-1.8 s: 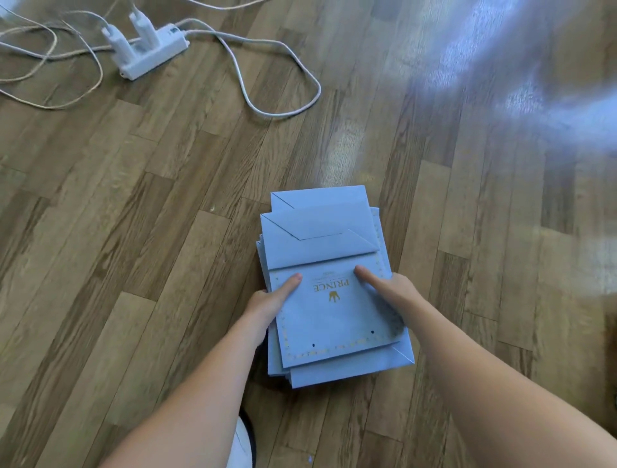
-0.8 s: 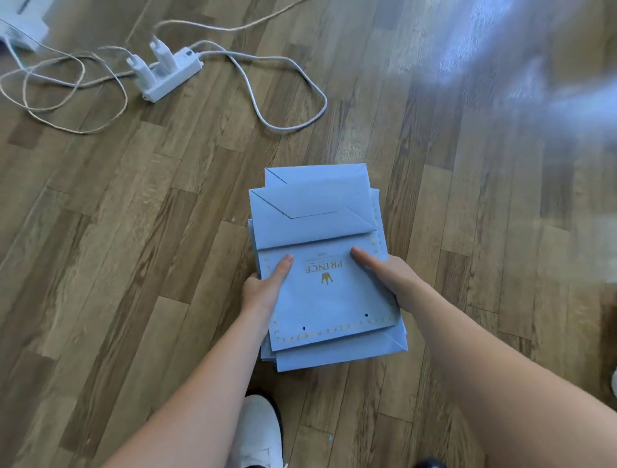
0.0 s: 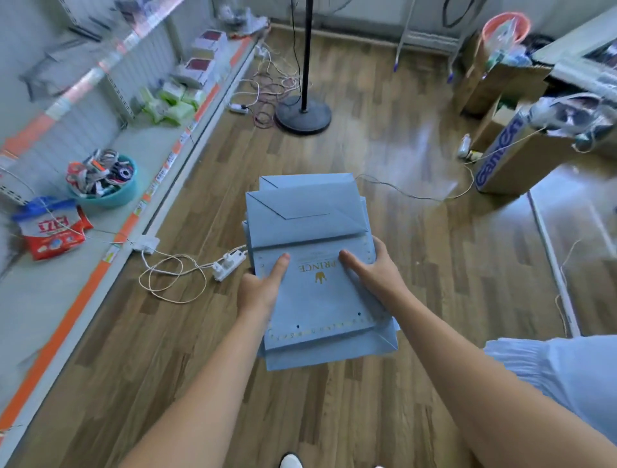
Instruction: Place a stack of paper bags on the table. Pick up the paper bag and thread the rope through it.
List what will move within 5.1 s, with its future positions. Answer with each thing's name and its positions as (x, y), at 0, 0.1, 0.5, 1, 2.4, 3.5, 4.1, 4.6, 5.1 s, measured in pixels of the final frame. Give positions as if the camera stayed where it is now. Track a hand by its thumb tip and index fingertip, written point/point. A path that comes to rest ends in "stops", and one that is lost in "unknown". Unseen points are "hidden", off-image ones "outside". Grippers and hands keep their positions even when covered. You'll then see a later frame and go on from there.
stack of light blue paper bags: (318, 272) (338, 243) (449, 104) outside outside outside outside outside outside
light blue paper bag with crown logo: (316, 263) (334, 236) (433, 107) (482, 5) outside outside outside outside outside
left hand: (287, 258)/(280, 271) (304, 225)/(296, 243) (400, 103)/(383, 128) (457, 6)/(440, 26) outside outside outside outside outside
right hand: (340, 254)/(360, 239) (360, 223)/(381, 209) (446, 112)/(464, 103) (490, 14)/(506, 9) outside outside outside outside outside

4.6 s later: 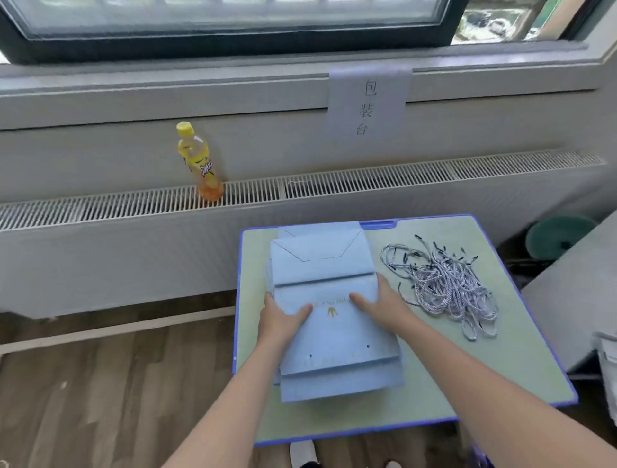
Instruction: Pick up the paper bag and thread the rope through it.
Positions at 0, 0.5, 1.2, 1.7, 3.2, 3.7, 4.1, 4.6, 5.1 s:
stack of light blue paper bags: (331, 311) (338, 313) (332, 313) (301, 314) (305, 309) stops
light blue paper bag with crown logo: (330, 301) (347, 302) (337, 301) (319, 291) (343, 285) (390, 246) (452, 258) (421, 304) (422, 324)
white braided rope with black tips: hidden hidden hidden hidden (445, 273) (477, 249) (492, 189) (435, 236) (419, 274)
left hand: (312, 302)/(277, 291) (361, 336)/(344, 307) (360, 375)/(336, 308) (331, 355)/(321, 312) (381, 366)/(374, 329) (405, 252)/(408, 256) (431, 197)/(442, 188) (390, 257)/(391, 250) (388, 270)/(404, 257)
right hand: (351, 294)/(370, 275) (373, 294)/(388, 284) (369, 315)/(372, 294) (356, 300)/(361, 295) (443, 274)/(430, 264) (461, 222)/(456, 223) (468, 171)/(470, 170) (422, 223)/(413, 220) (407, 266)/(400, 262)

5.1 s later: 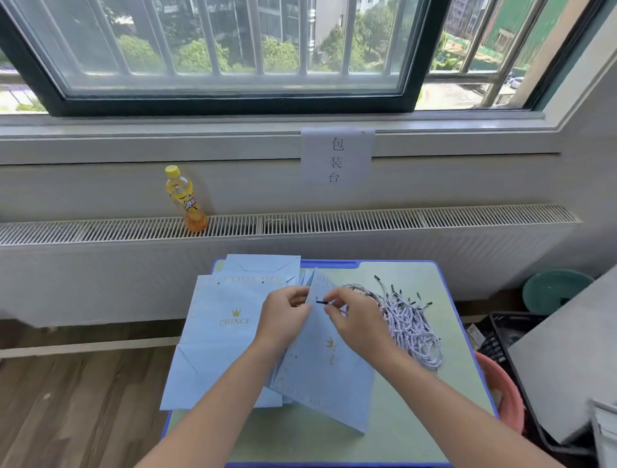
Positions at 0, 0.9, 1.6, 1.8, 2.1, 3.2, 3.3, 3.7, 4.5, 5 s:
light blue paper bag with crown logo: (330, 357) (339, 351) (347, 348) (348, 348) (350, 349) (335, 330) (335, 330) (336, 328) (337, 336) (338, 335)
white braided rope with black tips: (339, 311) (354, 342) (365, 327) (359, 302) (361, 312) (336, 308) (338, 307) (336, 300) (326, 309) (332, 306)
left hand: (308, 305)/(321, 294) (313, 302)/(332, 284) (309, 327)/(323, 312) (329, 298)/(332, 299) (345, 320)/(334, 324) (306, 299)/(312, 298) (306, 299)/(313, 298) (304, 300)/(301, 278) (315, 313)/(319, 310) (312, 316)/(330, 309)
right hand: (328, 303)/(324, 299) (329, 293)/(328, 298) (355, 297)/(357, 295) (357, 295)/(359, 296) (342, 292)/(345, 293) (369, 319)/(368, 319) (374, 315)/(375, 317) (381, 279)/(377, 283) (328, 328)/(329, 334) (335, 329)/(334, 331)

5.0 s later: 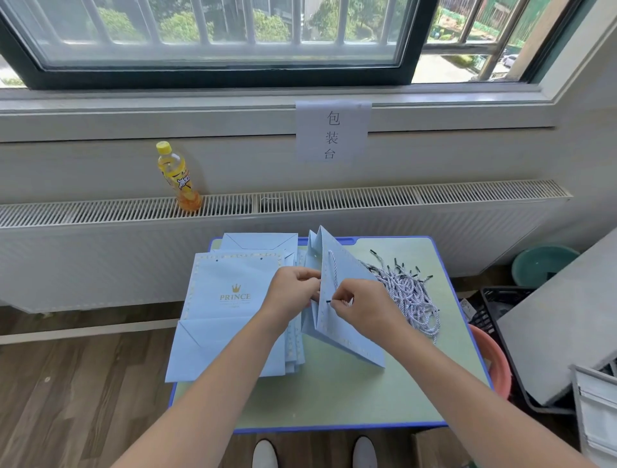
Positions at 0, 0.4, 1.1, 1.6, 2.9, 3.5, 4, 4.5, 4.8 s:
light blue paper bag with crown logo: (339, 304) (348, 297) (349, 302) (354, 298) (378, 254) (322, 337) (313, 349) (319, 349) (323, 347)
white braided rope with black tips: (333, 278) (355, 273) (345, 286) (351, 279) hidden hidden hidden hidden hidden
white braided rope with black tips: hidden hidden hidden hidden hidden hidden (369, 323) (356, 298) (334, 300)
left hand: (313, 287)/(332, 280) (329, 301)/(341, 279) (334, 314)/(341, 317) (340, 304)/(342, 312) (386, 212)/(379, 219) (306, 273)/(302, 279) (289, 302)/(293, 304) (301, 301)/(309, 303) (306, 297)/(304, 307)
right hand: (336, 300)/(335, 301) (335, 300)/(337, 299) (345, 316)/(344, 310) (349, 309)/(350, 305) (431, 215)/(417, 208) (371, 305)/(368, 296) (368, 323)/(362, 321) (344, 294)/(342, 295) (322, 296)/(321, 298)

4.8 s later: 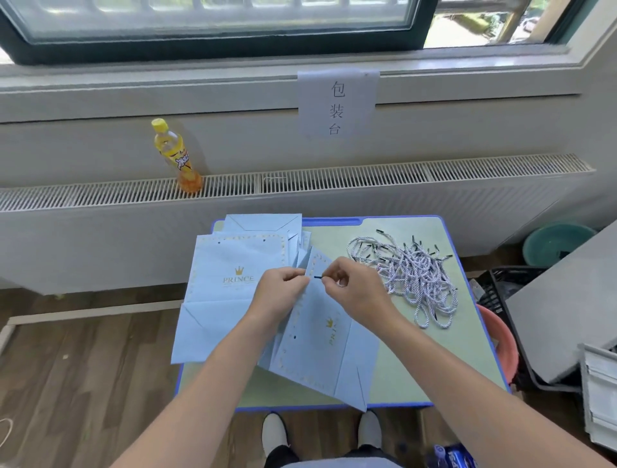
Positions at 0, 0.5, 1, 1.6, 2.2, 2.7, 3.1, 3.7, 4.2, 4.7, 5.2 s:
light blue paper bag with crown logo: (328, 331) (332, 327) (345, 322) (362, 323) (337, 305) (346, 308) (338, 302) (342, 297) (341, 297) (349, 293) (344, 289)
white braided rope with black tips: (339, 283) (338, 277) (337, 274) (343, 278) (337, 270) (333, 269) (340, 272) (337, 281) (334, 261) (340, 268) (340, 264)
left hand: (310, 280)/(308, 290) (303, 279)/(325, 273) (320, 273)/(329, 273) (339, 287)/(333, 303) (300, 274)/(302, 247) (332, 275)/(334, 279) (305, 265)/(307, 273) (300, 273)/(295, 255) (311, 273)/(320, 267) (326, 289)/(335, 269) (328, 285)/(326, 270)
right hand: (327, 279)/(326, 281) (328, 273)/(325, 274) (330, 273)/(333, 266) (344, 273)/(346, 267) (365, 284)/(361, 288) (341, 271)/(340, 274) (381, 279)/(378, 279) (367, 249)/(363, 251) (338, 280)/(328, 276) (344, 295)/(341, 298) (333, 295)/(330, 295)

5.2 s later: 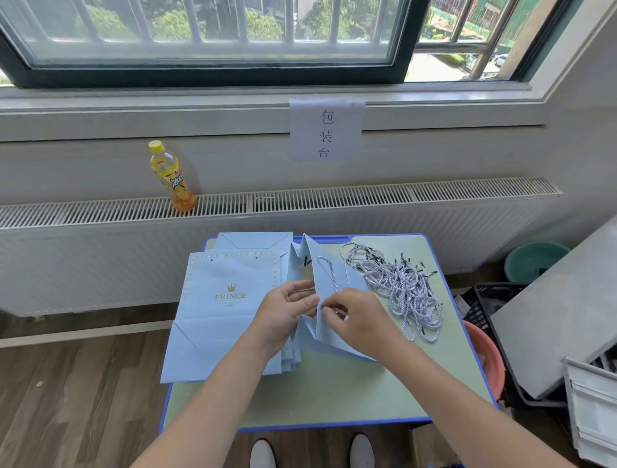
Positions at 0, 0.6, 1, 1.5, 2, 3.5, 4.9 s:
light blue paper bag with crown logo: (335, 304) (332, 303) (333, 303) (330, 300) (329, 304) (312, 303) (348, 274)
white braided rope with black tips: (331, 280) (332, 277) (332, 277) (331, 278) (325, 277) (315, 287) hidden
left hand: (319, 300)/(317, 286) (325, 308)/(324, 295) (319, 308)/(325, 304) (311, 298)/(318, 298) (317, 274)/(309, 280) (295, 267)/(291, 282) (345, 236)/(342, 241)
right hand: (324, 310)/(321, 310) (331, 311)/(331, 307) (332, 308)/(338, 311) (338, 305)/(343, 309) (336, 309)/(336, 311) (323, 309)/(326, 312) (380, 234)/(383, 229)

